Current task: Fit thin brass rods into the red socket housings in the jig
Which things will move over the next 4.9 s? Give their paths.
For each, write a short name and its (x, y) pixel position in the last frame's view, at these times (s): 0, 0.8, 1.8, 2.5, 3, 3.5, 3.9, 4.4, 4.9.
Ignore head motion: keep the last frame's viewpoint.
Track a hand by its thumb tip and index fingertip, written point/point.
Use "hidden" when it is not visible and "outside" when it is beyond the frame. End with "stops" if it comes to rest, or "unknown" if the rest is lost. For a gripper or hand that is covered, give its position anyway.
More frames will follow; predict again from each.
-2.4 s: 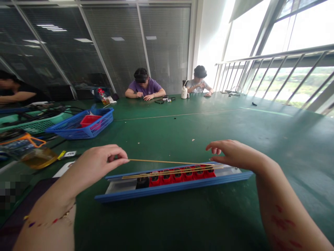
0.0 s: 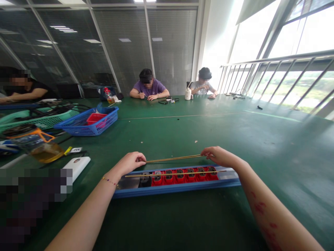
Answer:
thin brass rod: (173, 158) (175, 159) (175, 158) (175, 158) (174, 158) (174, 154) (174, 150) (176, 165) (178, 166)
thin brass rod: (176, 159) (176, 159) (175, 159) (175, 159) (174, 158) (174, 156) (174, 151) (175, 166) (178, 168)
thin brass rod: (172, 174) (171, 174) (177, 159) (175, 159) (173, 160) (174, 157) (174, 152) (175, 167) (178, 170)
left hand: (147, 162)/(146, 163) (146, 162)/(146, 163) (148, 163)/(146, 164) (147, 163)/(146, 163) (144, 163)/(147, 162) (145, 160)/(145, 162) (145, 156)/(144, 161) (142, 169)/(146, 165) (144, 165)/(144, 168)
right hand: (209, 156)/(201, 157) (216, 169)/(219, 170) (207, 155)/(203, 155) unknown

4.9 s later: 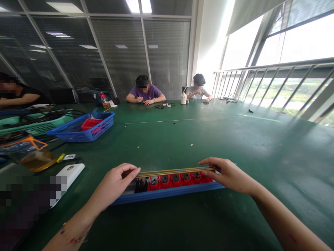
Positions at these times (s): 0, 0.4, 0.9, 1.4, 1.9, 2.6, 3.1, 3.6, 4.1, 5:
thin brass rod: (173, 169) (171, 171) (171, 173) (175, 172) (175, 169) (172, 162) (172, 163) (173, 164) (172, 165) (175, 164)
thin brass rod: (173, 171) (171, 173) (171, 176) (175, 174) (167, 176) (164, 177) (163, 174) (181, 163) (173, 164) (175, 164)
thin brass rod: (173, 173) (171, 174) (171, 177) (175, 176) (167, 178) stops
left hand: (139, 170)/(140, 173) (142, 172)/(136, 182) (142, 176)/(142, 179) (147, 177)/(147, 179) (144, 168)/(143, 171) (146, 163)/(145, 165) (145, 166)/(145, 167) stops
right hand: (206, 171)/(200, 165) (203, 165)/(205, 170) (203, 169)/(198, 167) (205, 170)/(201, 165) (209, 166)/(203, 160) (199, 170)/(200, 176) (207, 162)/(203, 167) (216, 157)/(211, 161) (198, 160)/(196, 161) (209, 172)/(212, 173)

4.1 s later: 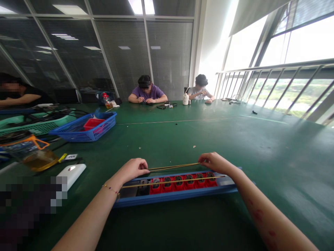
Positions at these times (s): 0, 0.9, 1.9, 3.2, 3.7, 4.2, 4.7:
thin brass rod: (174, 167) (178, 166) (177, 166) (174, 166) (173, 167) (176, 161) (179, 176)
thin brass rod: (175, 166) (178, 166) (177, 166) (174, 167) (173, 168) (176, 162) (179, 177)
thin brass rod: (171, 182) (170, 181) (178, 167) (174, 168) (173, 169) (176, 163) (179, 179)
left hand: (151, 171)/(147, 170) (150, 169)/(148, 170) (151, 172)/(148, 171) (149, 170)/(148, 171) (142, 171)/(146, 172) (145, 168)/(147, 168) (148, 170)/(146, 175)
right hand: (202, 163)/(199, 164) (214, 176)/(217, 177) (206, 163)/(205, 164) (202, 165)/(197, 159) (203, 165)/(196, 164) (206, 160)/(205, 164) (210, 171)/(212, 175)

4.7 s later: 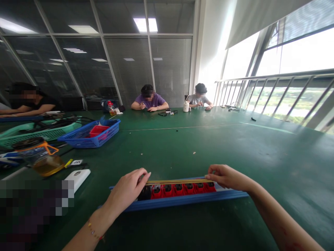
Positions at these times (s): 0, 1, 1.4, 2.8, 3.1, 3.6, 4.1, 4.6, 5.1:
thin brass rod: (178, 181) (178, 182) (178, 182) (173, 168) (177, 169) stops
thin brass rod: (178, 182) (178, 185) (178, 184) (167, 185) (170, 185) (178, 180) (199, 163) (185, 170) (181, 171)
thin brass rod: (178, 183) (178, 185) (178, 185) (170, 186) stops
left hand: (150, 175)/(148, 180) (150, 179)/(149, 185) (152, 178)/(151, 181) (150, 168)/(149, 170) (154, 171)/(152, 174) stops
right hand: (208, 177)/(210, 180) (206, 179)/(208, 178) (206, 178)/(206, 178) (207, 182)/(210, 180) (207, 181)/(210, 182) (215, 166)/(220, 174) (238, 161)/(245, 168) (211, 168)/(211, 169) (205, 164)/(200, 164)

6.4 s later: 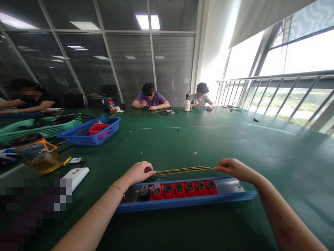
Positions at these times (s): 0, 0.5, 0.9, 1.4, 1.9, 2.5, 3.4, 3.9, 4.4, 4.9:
thin brass rod: (180, 169) (179, 169) (177, 170) (176, 169) (170, 162) (175, 175) (176, 184) (177, 184) (177, 184) (179, 173)
thin brass rod: (182, 170) (181, 171) (177, 171) (176, 171) (176, 166) (175, 176) (176, 186) (177, 186) (177, 187) (170, 188)
thin brass rod: (185, 172) (182, 171) (177, 172) (176, 172) (176, 166) (175, 179) (176, 188) (177, 189) (178, 189) (171, 189)
left hand: (156, 171)/(152, 173) (154, 173)/(152, 174) (154, 173)/(152, 174) (149, 173)/(152, 175) (154, 163)/(153, 170) (148, 178)/(154, 177) (146, 183)/(146, 187) (146, 185)/(149, 182) (155, 185)/(152, 190) (144, 175)/(144, 174)
right hand: (216, 168)/(219, 173) (211, 168)/(208, 166) (204, 171)/(199, 165) (203, 171)/(198, 165) (202, 167)/(198, 161) (208, 175)/(206, 180) (207, 182)/(205, 177) (207, 182)/(205, 180) (206, 182)/(205, 179) (211, 178)/(208, 172)

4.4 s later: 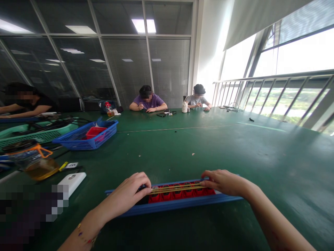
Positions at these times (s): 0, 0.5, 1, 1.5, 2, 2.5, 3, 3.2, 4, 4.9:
thin brass rod: (175, 186) (176, 175) (169, 173) (172, 175) (172, 176) (172, 175) (171, 176) (170, 176) (173, 175) (175, 176)
thin brass rod: (175, 188) (168, 190) (168, 190) (165, 191) (179, 173) (176, 169) (172, 175) (170, 176) (173, 176) (177, 175)
thin brass rod: (175, 190) (167, 191) (167, 191) (167, 191) (167, 191) (167, 191) (167, 191) (167, 191) (167, 190) (186, 166)
left hand: (152, 188)/(150, 193) (142, 178)/(141, 177) (142, 173)/(141, 176) (144, 178)/(145, 179) (143, 178)/(144, 179) (148, 174)/(145, 179) (147, 180)/(144, 179) stops
right hand: (203, 182)/(202, 180) (207, 178)/(205, 173) (207, 181)/(205, 182) (200, 184)/(199, 191) (215, 169)/(212, 173) (202, 166)/(200, 169) (200, 172)/(196, 174) (195, 171)/(191, 174) (207, 183)/(202, 179) (218, 162)/(218, 164)

